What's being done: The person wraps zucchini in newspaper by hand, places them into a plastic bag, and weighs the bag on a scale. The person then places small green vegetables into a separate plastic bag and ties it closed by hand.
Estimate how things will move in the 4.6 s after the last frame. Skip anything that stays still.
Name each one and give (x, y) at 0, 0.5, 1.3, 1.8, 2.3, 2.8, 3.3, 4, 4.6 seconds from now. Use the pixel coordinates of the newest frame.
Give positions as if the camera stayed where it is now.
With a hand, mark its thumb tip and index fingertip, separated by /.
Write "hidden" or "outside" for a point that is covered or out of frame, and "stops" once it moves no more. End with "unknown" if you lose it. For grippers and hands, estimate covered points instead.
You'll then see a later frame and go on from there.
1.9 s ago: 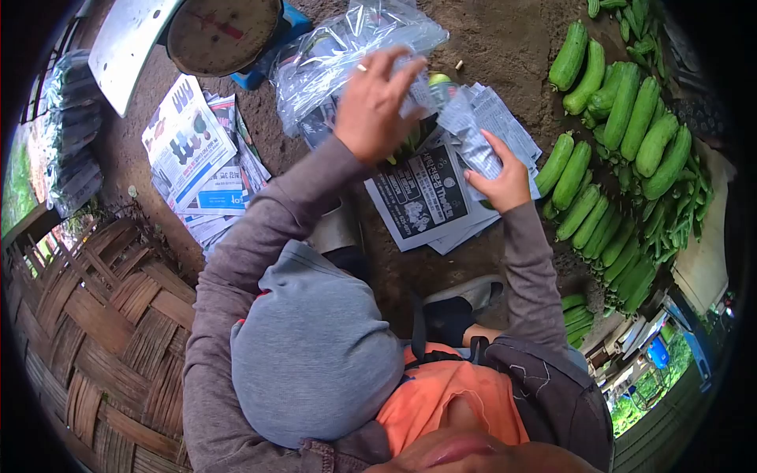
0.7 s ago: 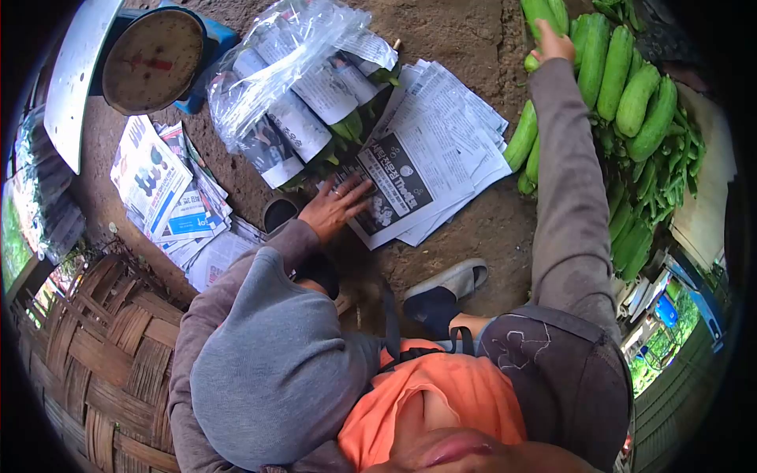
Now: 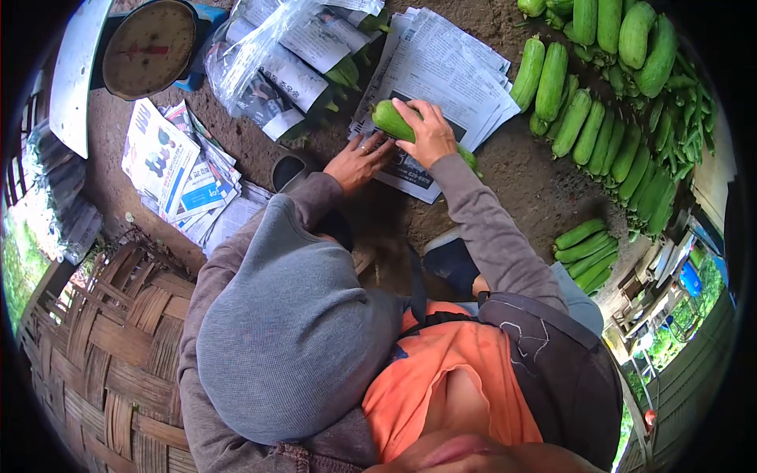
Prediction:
clear plastic bag: (266, 53) (266, 53) (266, 53) (266, 53) (266, 53) (246, 14) (278, 19) stops
green zucchini: (420, 132) (422, 152) (423, 129) (402, 135) (414, 56) (332, 1) outside stops
newspaper sheet with black and blue print: (432, 118) (432, 118) (413, 131) (403, 144) (417, 64) (340, 7) (332, 4) stops
green zucchini: (658, 57) (658, 57) (658, 57) (658, 57) (658, 57) (658, 57) (658, 57) (660, 60) (434, 114)
left hand: (371, 173)/(391, 153) (376, 169)/(386, 164) (394, 117)/(391, 109) (409, 125)/(411, 116) (385, 61)/(361, 25) outside (286, 87)/(282, 53) (357, 164)/(378, 143) (367, 167)/(386, 145)
right hand: (402, 143)/(396, 101) (422, 193)/(426, 184) (423, 158)/(429, 131) (408, 144)/(418, 113) (413, 95)/(436, 55) (324, 22)/outside outside (656, 46)/(674, 59) (460, 122)/(448, 114)

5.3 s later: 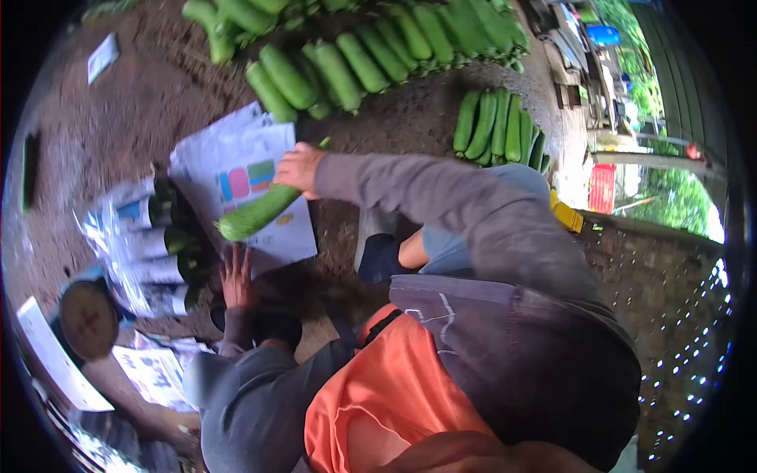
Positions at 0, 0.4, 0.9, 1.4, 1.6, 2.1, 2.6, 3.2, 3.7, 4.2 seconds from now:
green zucchini: (270, 201) (555, 89) (498, 118) (523, 114) (523, 114) hidden hidden hidden hidden hidden
pale green zucchini: outside outside outside outside outside outside (290, 110) (251, 212) (251, 212) (260, 212)
left hand: (256, 279)/(248, 249) (194, 320)/(183, 295) (121, 358)/(97, 327) (154, 331)/(131, 307) (187, 308)/(173, 287) (252, 282)/(244, 249) (253, 271)/(246, 244) (254, 274)/(246, 247) (259, 278)/(253, 252) (263, 268)/(264, 252)
right hand: (306, 194)/(278, 181) (546, 112)/(565, 99) (491, 135)/(505, 123) (588, 163)/(581, 111) outside outside (271, 113)/(281, 84) (278, 259)/(258, 248) (294, 261)/(284, 256) (284, 221)/(267, 194)

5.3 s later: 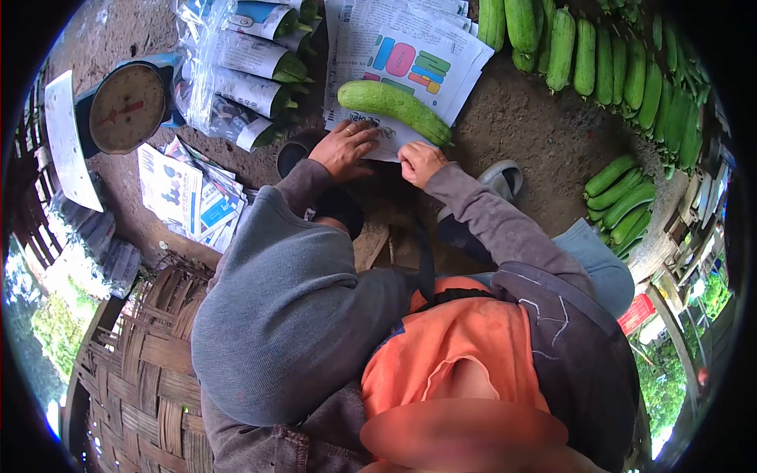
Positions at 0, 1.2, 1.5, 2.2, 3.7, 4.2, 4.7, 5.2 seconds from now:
clear plastic bag: (213, 61) (213, 61) (213, 61) (213, 61) (222, 26) (223, 28) (235, 18) (234, 30)
pale green zucchini: (396, 106) (399, 97) (359, 113) (325, 23) outside outside outside outside
newspaper sheet with colorful letters: (400, 83) (403, 98) (363, 121) (330, 26) outside outside outside outside
left hand: (366, 165)/(376, 143) (359, 115)/(336, 95) (352, 108)/(367, 97) (234, 77)/(195, 48) (204, 10)/(201, 9) (213, 18)/(204, 7) (214, 30)/(186, 11) (267, 26)/outside
right hand: (406, 161)/(403, 156) (396, 120)/(390, 97) (359, 128)/(361, 90) (349, 48)/(349, 17) (270, 8)/outside outside outside outside

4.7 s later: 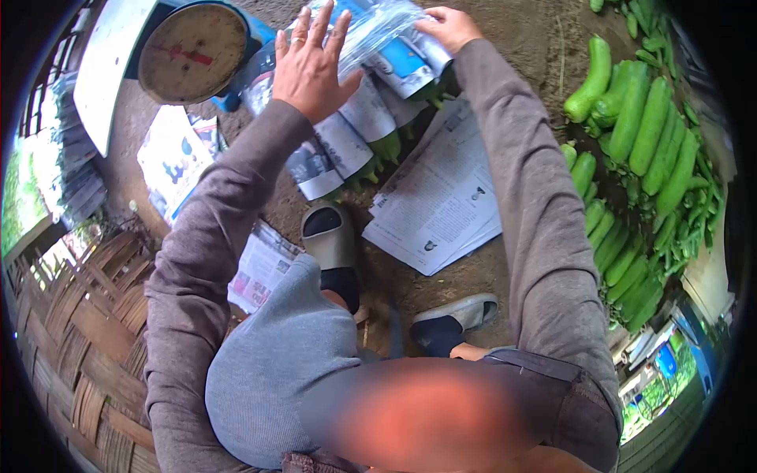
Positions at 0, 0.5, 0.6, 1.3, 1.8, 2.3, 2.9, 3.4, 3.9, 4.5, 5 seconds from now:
clear plastic bag: (355, 45) (346, 58) (344, 60) (318, 85) stops
green zucchini: (649, 124) (649, 124) (649, 124) (670, 161) (457, 194) (465, 219) (443, 216) (443, 216) (443, 216) (440, 198) (397, 205)
newspaper sheet with dense text: (432, 201) (432, 201) (432, 201) (432, 201) (432, 201) (432, 201) (443, 215) (443, 208) (446, 220) (440, 196) (406, 207)
left hand: (356, 62)/(350, 16) (402, 100)/(402, 49) (405, 113)/(413, 58) (377, 241)/(410, 216) (379, 234)/(406, 217) (383, 231)/(404, 221) (380, 241)/(400, 223) (384, 234)/(401, 226) (409, 231)/(417, 224) (426, 232)/(425, 217) (413, 184)/(418, 170)
right hand: (416, 23)/(423, 16) (422, 52)/(438, 29) (454, 54)/(475, 31) (680, 151)/(689, 166) (479, 227)/(465, 219) (460, 216)/(473, 201) (424, 259)/(425, 252) (426, 267)/(431, 259) (436, 265)/(446, 259) (439, 222)/(461, 197) (437, 229)/(477, 189)

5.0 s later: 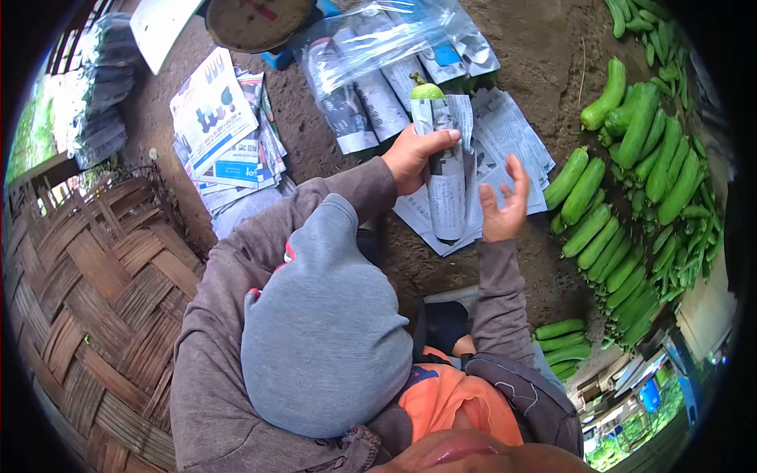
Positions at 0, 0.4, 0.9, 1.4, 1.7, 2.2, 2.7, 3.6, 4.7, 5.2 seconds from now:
clear plastic bag: (378, 45) (371, 33) (362, 34) (376, 39) (398, 40) (407, 41) (392, 54) stops
green zucchini: (439, 156) (431, 131) (374, 90) (382, 89) stops
newspaper sheet with dense text: (442, 166) (436, 138) (380, 98) (386, 100) stops
green zucchini: (662, 154) (662, 154) (662, 154) (662, 154) (662, 154) (662, 154) (662, 154) (667, 161) (456, 195) (462, 197)
newspaper sheet with dark photo: hidden (467, 174) (467, 174) (467, 174) (467, 174) (467, 174) (467, 174) (467, 174) (470, 182) (459, 198)
left hand: (456, 137)/(459, 131) (351, 84)/(346, 66) (357, 90)/(355, 83) (354, 104)/(361, 86) (351, 82)/(365, 67) (361, 86)/(375, 74) (417, 179)/(432, 174) (394, 217)/(429, 200) (405, 208)/(413, 202) (439, 181)/(440, 175)
right hand: (469, 188)/(505, 160) (426, 183)/(456, 136) (371, 123)/(382, 82) (462, 28)/(456, 19) (481, 56)/(484, 54) (433, 87)/(462, 66) (542, 88)/(567, 77) (647, 184)/(667, 193) (442, 201)/(454, 173) (476, 211)/(476, 205)

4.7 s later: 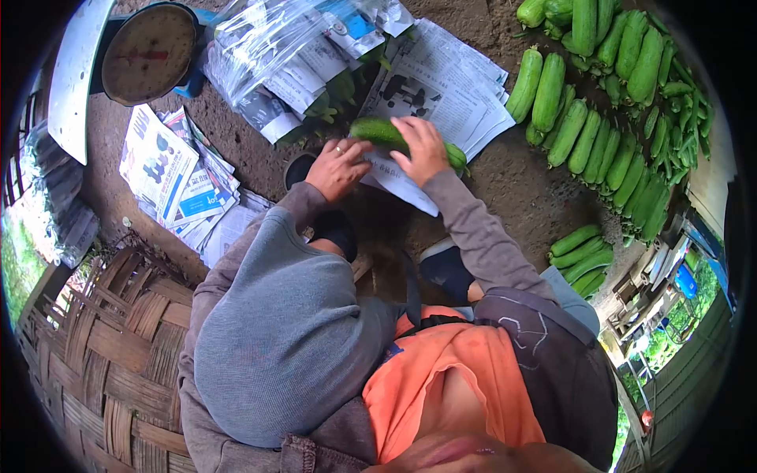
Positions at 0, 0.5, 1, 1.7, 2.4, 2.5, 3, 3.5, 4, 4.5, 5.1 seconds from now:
clear plastic bag: (278, 41) (278, 41) (278, 41) (278, 41) (294, 13) (297, 12) (284, 31) stops
green zucchini: (406, 142) (414, 142) (422, 139) (389, 132) (361, 85) (345, 65) (278, 65) stops
newspaper sheet with dark photo: (414, 124) (411, 144) (422, 139) (395, 144) (368, 93) (349, 71) (291, 80) stops
curved green zucchini: (608, 12) (608, 12) (608, 12) (608, 12) (608, 12) (608, 12) (608, 12) (601, 15) (609, 31) (575, 114) (442, 111)
left hand: (359, 175)/(365, 166) (383, 135)/(381, 128) (396, 119)/(391, 115) (405, 136)/(407, 122) (295, 40)/(292, 36) (300, 31)/(296, 27) (374, 158)/(393, 142) (355, 179)/(384, 159) (360, 169)/(386, 154) (356, 184)/(387, 153) (360, 169)/(385, 147)
right hand: (395, 153)/(394, 121) (436, 150)/(434, 145) (409, 167)/(410, 146) (406, 156)/(422, 131) (382, 123)/(387, 89) (361, 102)/(367, 68) (528, 25)/(540, 14) outside (612, 18)/(622, 22) (592, 154)/(624, 127) (469, 154)/(476, 143)

